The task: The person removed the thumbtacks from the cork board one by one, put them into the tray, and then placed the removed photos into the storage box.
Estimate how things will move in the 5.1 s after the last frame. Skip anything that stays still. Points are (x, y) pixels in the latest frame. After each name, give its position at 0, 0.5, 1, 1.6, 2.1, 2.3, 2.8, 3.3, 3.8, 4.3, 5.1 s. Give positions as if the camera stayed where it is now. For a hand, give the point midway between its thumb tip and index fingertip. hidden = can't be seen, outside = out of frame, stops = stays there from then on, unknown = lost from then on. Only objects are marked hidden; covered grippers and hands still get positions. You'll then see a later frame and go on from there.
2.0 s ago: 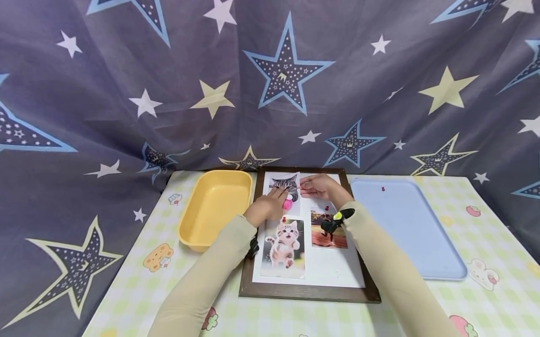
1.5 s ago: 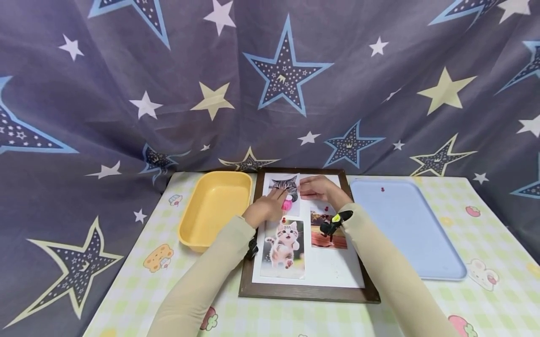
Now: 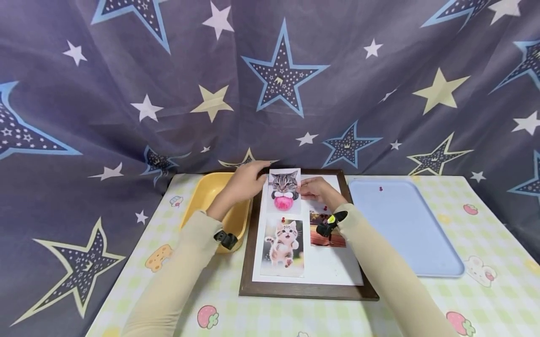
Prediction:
photo of tabby cat with pink ball: (284, 191) (286, 189) (288, 188) (291, 187) (286, 188) (281, 188) (266, 188) (250, 195) (245, 196) (241, 198) (232, 202)
left hand: (262, 168) (212, 161) (191, 184) (191, 193) stops
right hand: (290, 186) (291, 185) (294, 184) (296, 182) (290, 183) (286, 183) (273, 179) (256, 183) (249, 184) (244, 187) (232, 193)

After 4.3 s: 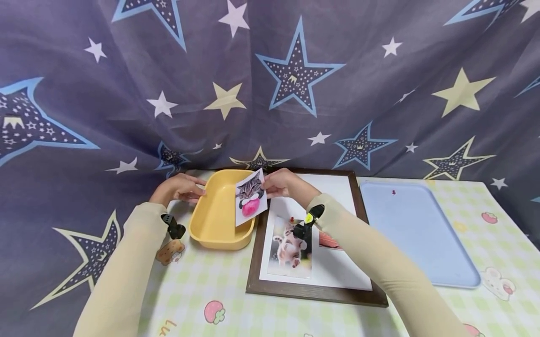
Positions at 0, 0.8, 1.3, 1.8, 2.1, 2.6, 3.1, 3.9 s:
photo of tabby cat with pink ball: (251, 197) (242, 200) (238, 201) (237, 200) (236, 201) stops
right hand: (254, 186) (243, 191) (240, 191) (241, 191) (242, 189) (244, 189) (243, 190) (242, 192)

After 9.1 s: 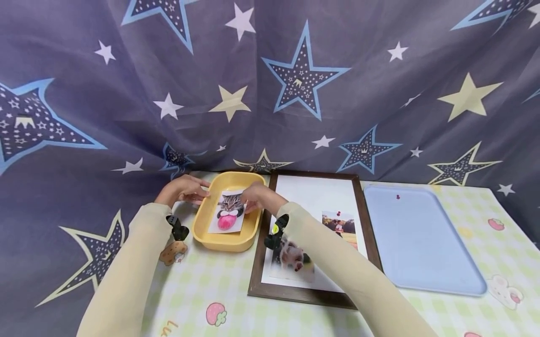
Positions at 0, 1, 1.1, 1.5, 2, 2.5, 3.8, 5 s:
left hand: (205, 190) (205, 191) (205, 191) (205, 191) (205, 191) (205, 191) (206, 190) (292, 179)
right hand: (238, 200) (237, 199) (237, 199) (237, 199) (237, 199) (237, 198) (252, 184) (322, 182)

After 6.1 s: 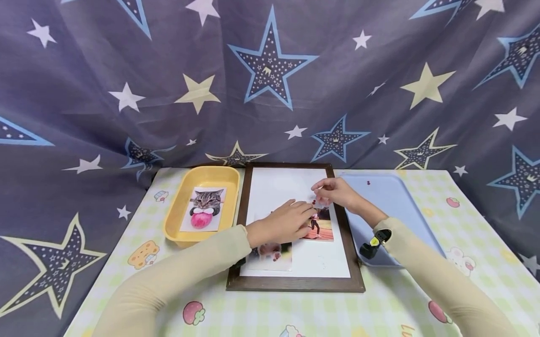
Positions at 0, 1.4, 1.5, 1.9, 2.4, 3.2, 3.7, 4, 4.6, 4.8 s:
right hand: (307, 190) (306, 199) stops

